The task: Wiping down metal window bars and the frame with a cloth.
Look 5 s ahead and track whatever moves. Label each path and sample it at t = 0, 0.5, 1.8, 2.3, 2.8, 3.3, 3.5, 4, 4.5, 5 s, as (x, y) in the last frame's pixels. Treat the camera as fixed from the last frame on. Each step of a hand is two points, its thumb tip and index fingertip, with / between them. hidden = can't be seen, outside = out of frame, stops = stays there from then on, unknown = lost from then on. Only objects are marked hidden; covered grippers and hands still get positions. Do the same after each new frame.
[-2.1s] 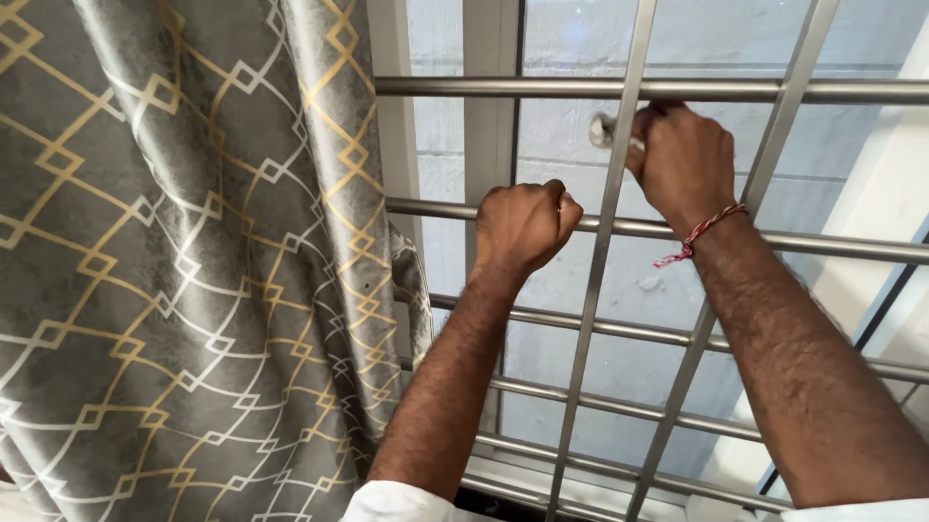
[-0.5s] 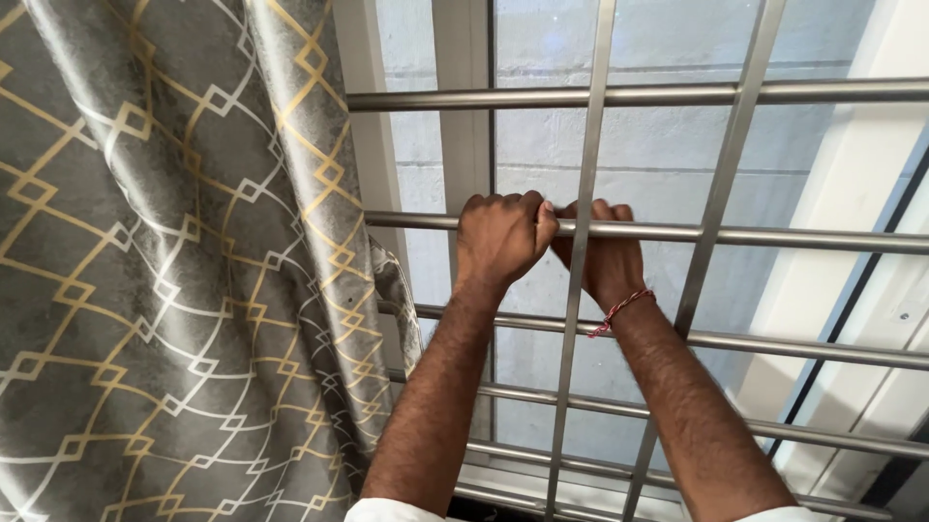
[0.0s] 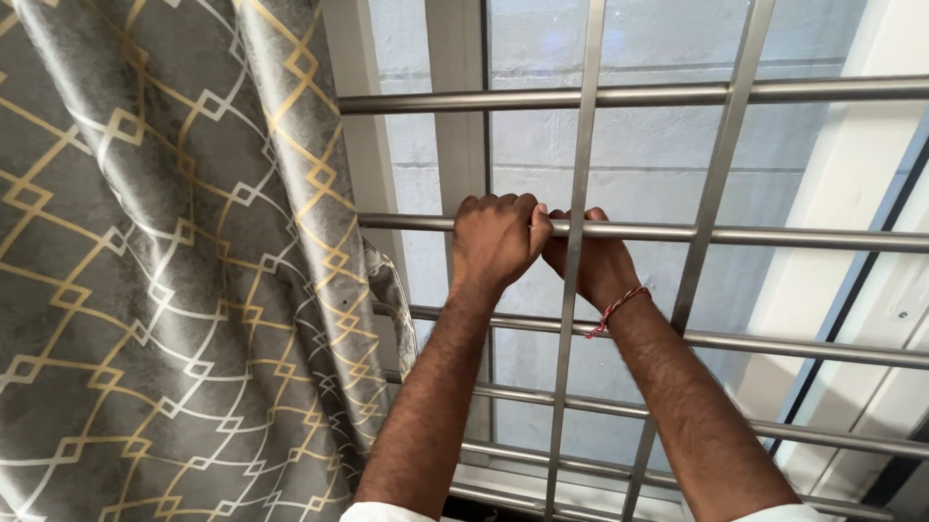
crumpled white cloth: (587, 183) (572, 170) (526, 186) (618, 151) (578, 176) (566, 198) (642, 167) (624, 226) (742, 255) (727, 177)
white-framed sliding glass window pane: (595, 220) (595, 220) (595, 220) (595, 220) (595, 220) (595, 220) (595, 220) (595, 220) (595, 220) (616, 211)
left hand: (540, 207)/(529, 217) (535, 208)/(521, 220) (535, 210)/(521, 212) (534, 208)/(520, 212) (541, 211)/(528, 211) (540, 208)/(525, 210) (542, 207)/(525, 212) (582, 209)/(548, 213) (681, 217)/(660, 211) (684, 224)/(662, 223)
right hand: (559, 241)/(560, 250) (590, 192)/(586, 170) (554, 209)/(553, 200) (618, 177)/(624, 158) (592, 206)/(597, 205) (580, 222)/(578, 210) (632, 192)/(645, 164) (624, 221)/(630, 213) (736, 266)/(751, 239) (735, 205)/(739, 176)

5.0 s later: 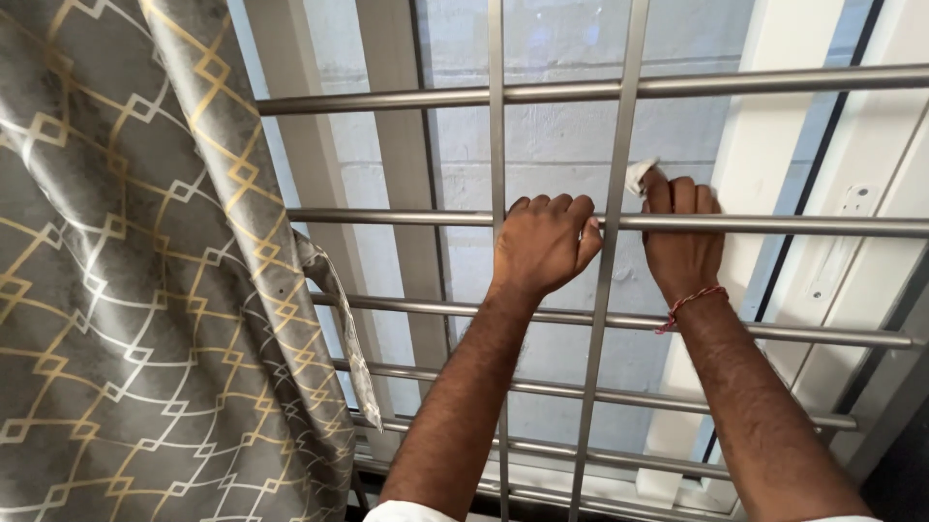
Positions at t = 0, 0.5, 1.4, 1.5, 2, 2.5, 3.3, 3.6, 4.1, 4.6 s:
crumpled white cloth: (640, 177) (633, 190) (700, 170) (647, 190) (687, 146) (624, 185) (634, 159) (624, 185) (653, 161) (654, 162)
white-framed sliding glass window pane: (537, 213) (562, 215) (615, 211) stops
right hand: (650, 203)/(650, 177) (649, 212)/(642, 193) (705, 195)/(711, 169) (664, 213)/(661, 191) (707, 170)/(704, 151) (644, 200)/(635, 192) (652, 171)/(648, 163) (628, 212)/(625, 203) (676, 178)/(668, 165) (678, 183)/(668, 160)

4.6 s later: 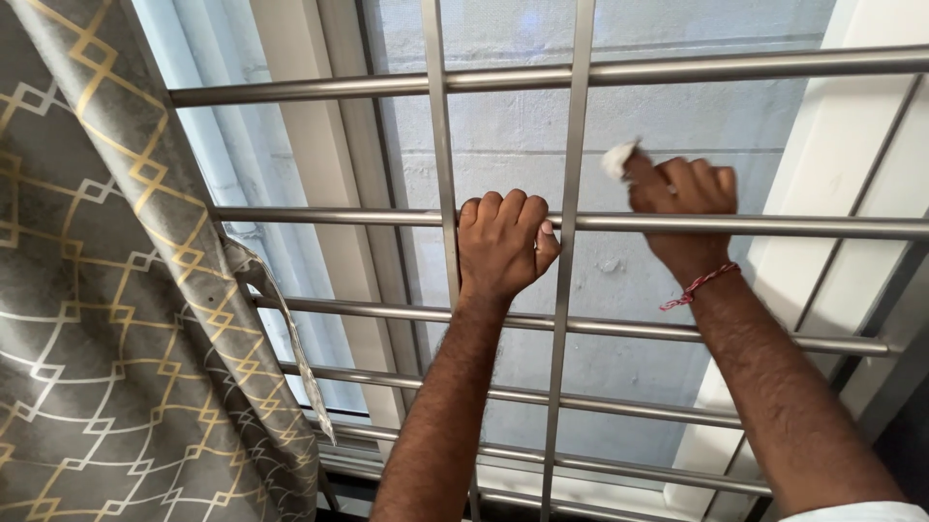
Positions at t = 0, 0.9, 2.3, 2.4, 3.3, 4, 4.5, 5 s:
crumpled white cloth: (620, 160) (630, 165) (681, 152) (628, 174) (575, 140) (601, 142) (557, 173) (672, 114)
right hand: (644, 182)/(633, 157) (646, 187)/(640, 163) (688, 182)/(691, 156) (643, 200)/(636, 174) (602, 155)/(599, 140) (614, 160)/(607, 151) (591, 187)/(580, 169) (672, 151)/(684, 111)

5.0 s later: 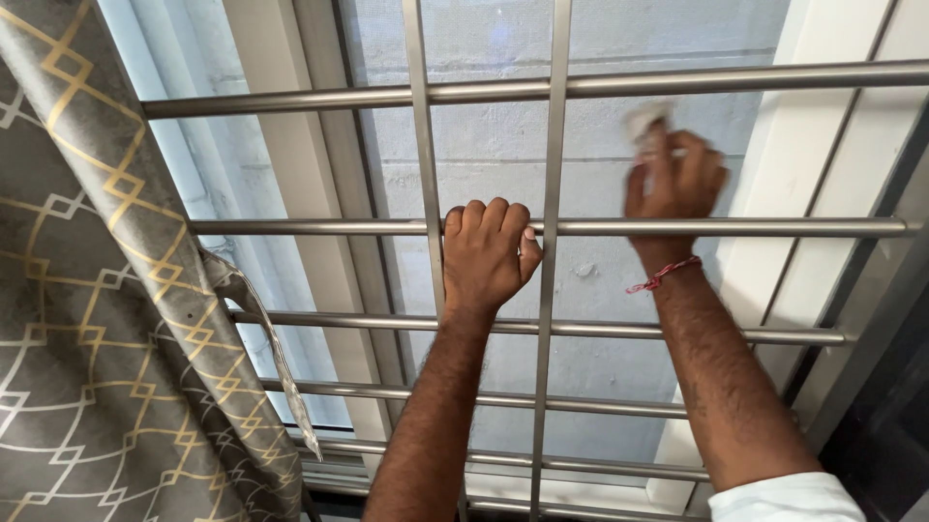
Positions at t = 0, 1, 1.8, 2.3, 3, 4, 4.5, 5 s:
crumpled white cloth: (647, 123) (543, 182) (609, 185) (580, 248) (665, 186) (800, 159) (808, 122) (804, 121)
right hand: (648, 158)/(659, 121) (573, 204)/(567, 187) (622, 205)/(620, 183) (600, 260)/(600, 257) (677, 207)/(682, 191) (783, 168)/(817, 150) (787, 128)/(818, 120) (786, 125)/(817, 119)

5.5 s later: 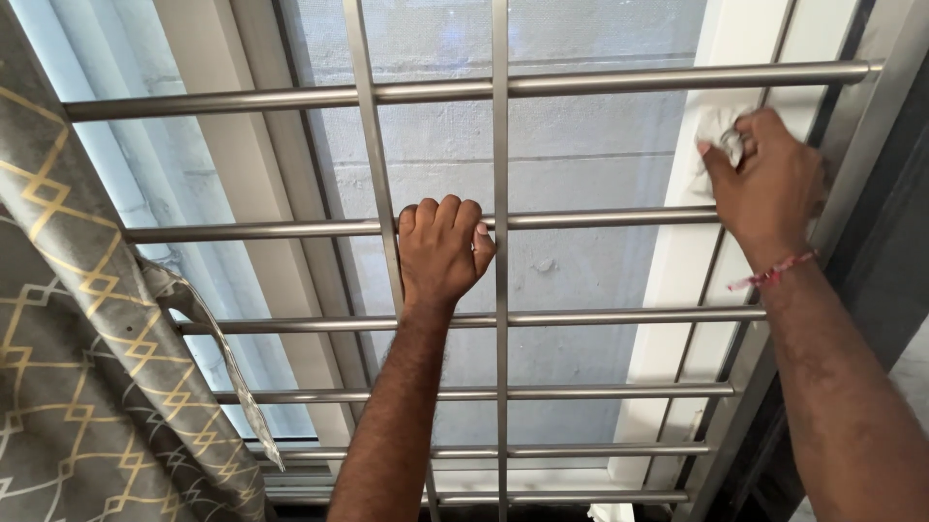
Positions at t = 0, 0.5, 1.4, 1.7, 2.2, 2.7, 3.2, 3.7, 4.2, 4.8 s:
crumpled white cloth: (718, 145) (710, 148) (696, 164) (705, 126) (716, 129) (709, 137) (635, 191) (563, 206) (728, 200) (565, 210)
left hand: (477, 228)/(468, 223) (476, 227)/(467, 220) (478, 225)/(470, 218) (473, 223)/(466, 217) (476, 225)/(465, 218) (475, 224)/(466, 219) (483, 230)/(460, 212) (490, 231)/(463, 218) (492, 228)/(465, 223) (526, 219)/(527, 166)
right hand: (702, 149)/(734, 139) (695, 161)/(726, 146) (688, 182)/(709, 167) (692, 136)/(715, 127) (703, 142)/(724, 131) (698, 149)/(722, 140) (625, 199)/(644, 184) (560, 223)/(571, 199) (718, 206)/(740, 199) (563, 224)/(575, 197)

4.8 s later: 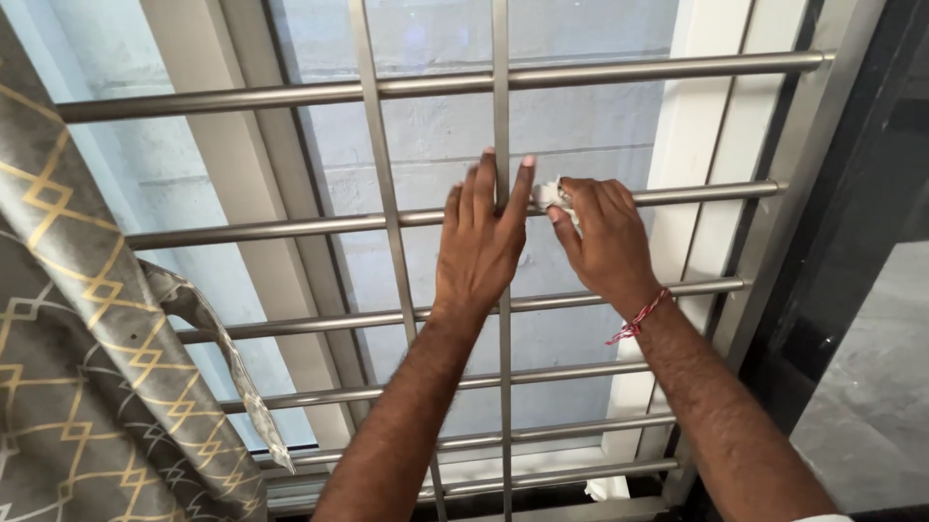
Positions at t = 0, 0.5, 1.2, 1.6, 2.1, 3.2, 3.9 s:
crumpled white cloth: (553, 197) (692, 188) (682, 178) (679, 188) (719, 186) (711, 177) (734, 174)
left hand: (516, 208)/(516, 156) (580, 225)/(561, 198) (586, 214)/(536, 221) (627, 215)/(584, 212) (629, 217)/(584, 208) (625, 208)/(577, 211) (610, 214)/(568, 213)
right hand: (551, 211)/(562, 185) (689, 198)/(703, 184) (679, 188)/(693, 163) (679, 200)/(689, 175) (722, 199)/(731, 174) (712, 187)/(723, 162) (738, 189)/(748, 165)

